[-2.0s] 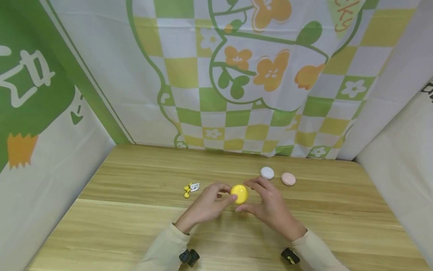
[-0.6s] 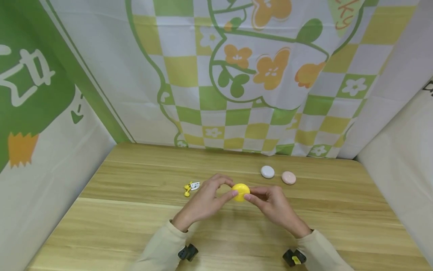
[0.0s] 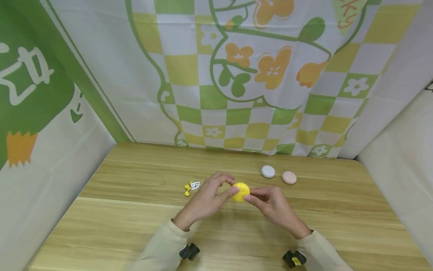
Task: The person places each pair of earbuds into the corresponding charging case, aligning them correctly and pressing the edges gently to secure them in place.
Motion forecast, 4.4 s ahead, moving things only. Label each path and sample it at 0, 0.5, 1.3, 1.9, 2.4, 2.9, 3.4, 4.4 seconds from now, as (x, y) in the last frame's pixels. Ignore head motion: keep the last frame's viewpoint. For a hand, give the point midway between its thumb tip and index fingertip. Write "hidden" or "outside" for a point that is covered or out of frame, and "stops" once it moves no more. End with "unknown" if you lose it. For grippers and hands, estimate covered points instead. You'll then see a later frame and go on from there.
left hand: (232, 186) (231, 186) (230, 186) (227, 182) (191, 178) (184, 191) (182, 192) (187, 194)

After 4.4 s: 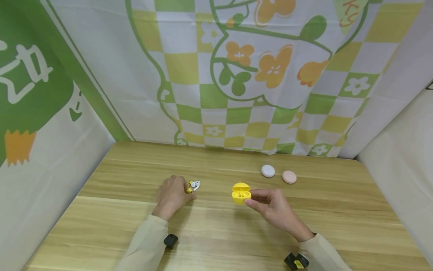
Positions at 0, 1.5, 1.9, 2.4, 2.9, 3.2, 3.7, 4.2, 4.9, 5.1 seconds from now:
yellow earbud: (189, 190) (229, 186) (232, 190) (233, 192) stops
left hand: (187, 193) (225, 190) (227, 191) (226, 191) (208, 181) (189, 177) (183, 183) stops

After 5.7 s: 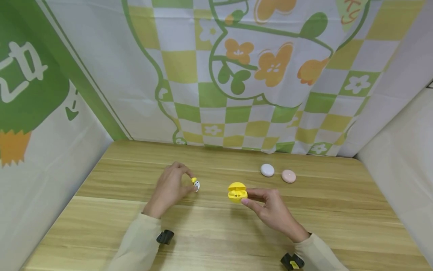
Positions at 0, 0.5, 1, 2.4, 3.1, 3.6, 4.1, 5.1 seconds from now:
yellow charging case: (237, 192) (236, 192) (236, 193) (237, 193) (236, 194) (237, 194) (239, 193) (246, 195)
yellow earbud: (194, 181) (214, 181) (234, 187) (239, 193) (240, 194) hidden hidden hidden
left hand: (190, 182) (210, 185) (229, 189) (227, 184) (226, 184) (228, 187) stops

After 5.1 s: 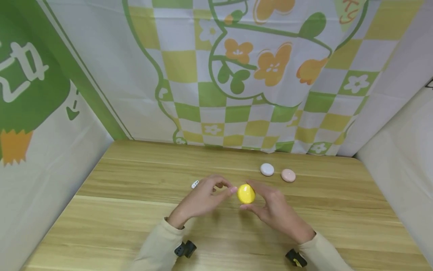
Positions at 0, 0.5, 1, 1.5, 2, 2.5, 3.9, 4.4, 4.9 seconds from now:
yellow charging case: (246, 194) (280, 191) (294, 190) stops
white charging case: (267, 169) (267, 169) (267, 169) (267, 169) (267, 169) (266, 169) (243, 188) (239, 192) (234, 192)
left hand: (229, 188) (220, 185) (212, 184) (211, 184) (206, 180) (199, 178) (224, 183) (229, 191) (226, 188)
right hand: (237, 194) (269, 193) (283, 189) (281, 190) (268, 176) (257, 172) (232, 187) (228, 191) (230, 192)

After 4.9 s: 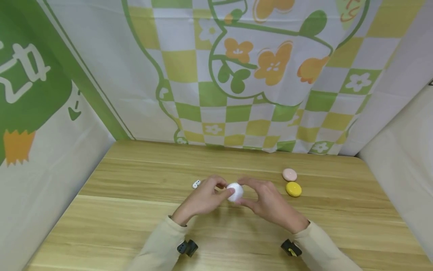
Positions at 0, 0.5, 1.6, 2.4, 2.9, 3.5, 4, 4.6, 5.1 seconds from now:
white charging case: (235, 192) (232, 198) (236, 186) (236, 192) (237, 193) (237, 191) (238, 192) (243, 187) (242, 186)
left hand: (226, 188) (229, 192) (228, 190) (227, 191) (228, 192) (230, 187) (230, 183) (201, 169) (191, 181)

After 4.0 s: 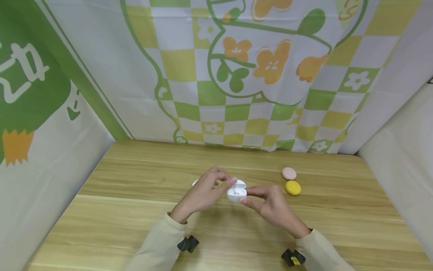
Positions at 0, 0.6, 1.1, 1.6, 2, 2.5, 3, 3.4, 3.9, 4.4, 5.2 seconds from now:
white earbud: (198, 184) (198, 184) (198, 184) (198, 184) (198, 184) (196, 182) (195, 184) (193, 185) (196, 183) (195, 182) (207, 178)
left hand: (229, 182) (200, 168) (190, 180) (190, 183) (190, 182) (191, 179) (193, 186) (190, 187) (189, 187) (191, 184) (204, 175)

